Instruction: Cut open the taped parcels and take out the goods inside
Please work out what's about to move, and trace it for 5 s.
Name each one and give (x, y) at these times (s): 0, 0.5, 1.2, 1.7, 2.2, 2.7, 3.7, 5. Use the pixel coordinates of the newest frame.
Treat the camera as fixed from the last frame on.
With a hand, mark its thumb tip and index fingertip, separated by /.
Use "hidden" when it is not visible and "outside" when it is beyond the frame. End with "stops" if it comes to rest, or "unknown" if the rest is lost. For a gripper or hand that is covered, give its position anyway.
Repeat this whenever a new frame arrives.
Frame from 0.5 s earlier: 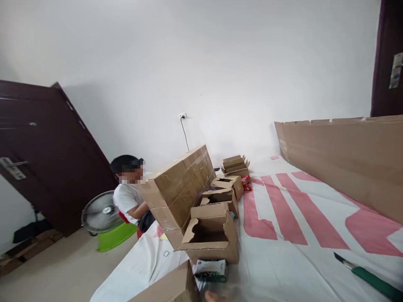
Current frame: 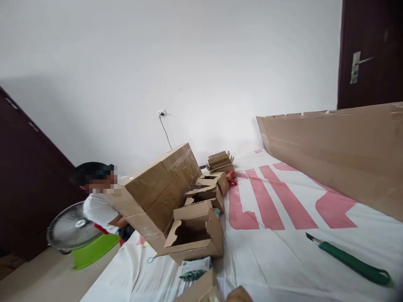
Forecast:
green utility knife: (349, 260) (349, 260) (329, 220) (263, 238) (261, 238) (262, 238) (285, 234) (335, 230)

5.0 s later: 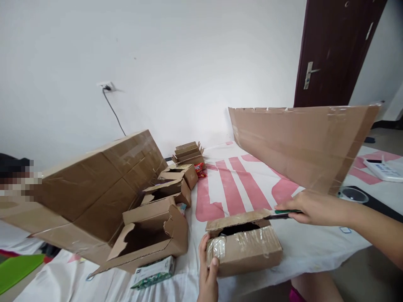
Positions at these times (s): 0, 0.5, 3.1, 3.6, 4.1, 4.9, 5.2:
small taped cardboard parcel: (243, 243) (244, 244) (241, 252) (228, 231) (230, 204) (228, 197) (228, 197)
green utility knife: (283, 214) (286, 234) hidden (301, 235) stops
bunch of Super Meal pouches: hidden hidden (235, 253) (274, 189) (285, 238) (253, 245) (249, 246)
right hand: (292, 212)/(276, 210) (294, 236)/(284, 229) (243, 234)/(242, 239) (294, 185)/(291, 183) (306, 221)/(300, 218) (262, 242)/(271, 219) (260, 244)/(265, 224)

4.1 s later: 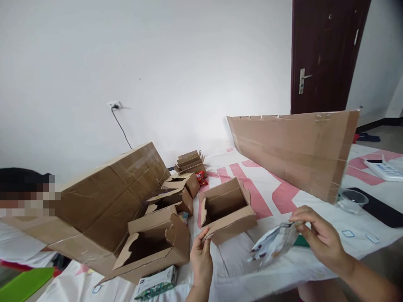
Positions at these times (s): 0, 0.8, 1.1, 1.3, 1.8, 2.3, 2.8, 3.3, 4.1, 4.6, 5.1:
small taped cardboard parcel: (227, 211) (226, 204) (226, 204) (226, 204) (226, 204) (224, 199) (220, 202) (224, 205) (225, 208) (224, 213) (224, 214)
bunch of Super Meal pouches: (275, 242) (252, 253) (249, 254) (246, 250) (232, 229) (232, 229) (251, 272) stops
left hand: (210, 234)/(208, 229) (248, 274)/(245, 263) (244, 274)/(240, 256) (240, 269)/(231, 251) (218, 236)/(209, 223) (230, 198)/(228, 198) (233, 202)/(230, 204) (235, 204)/(233, 205) (237, 206)/(235, 206) (231, 207)/(230, 207) (237, 214)/(232, 208)
right hand: (298, 224)/(292, 222) (261, 249)/(270, 225) (261, 251)/(266, 230) (260, 246)/(261, 231) (247, 223)/(247, 221) (247, 217)/(248, 210) (239, 206)/(237, 210) (246, 197)/(244, 202) (249, 198)/(248, 201) (257, 194)/(255, 194) (246, 203)/(245, 207)

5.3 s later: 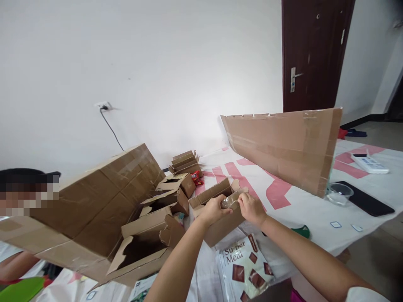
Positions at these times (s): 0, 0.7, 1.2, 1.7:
left hand: (231, 211)/(226, 206) (233, 204)/(233, 203) (226, 202)/(225, 206) (225, 196)/(223, 202)
right hand: (240, 200)/(239, 203) (239, 202)/(239, 204) (238, 204)/(238, 206) (240, 207)/(237, 211)

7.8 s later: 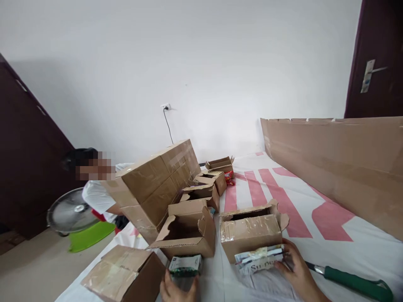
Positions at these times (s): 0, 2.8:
small taped cardboard parcel: (251, 232) (186, 223)
bunch of Super Meal pouches: (260, 260) (190, 249)
open cardboard box with notched flaps: (186, 232) (197, 193)
left hand: (191, 271)/(166, 268) (186, 254)/(181, 243)
right hand: (277, 259)/(278, 247) (216, 273)/(210, 245)

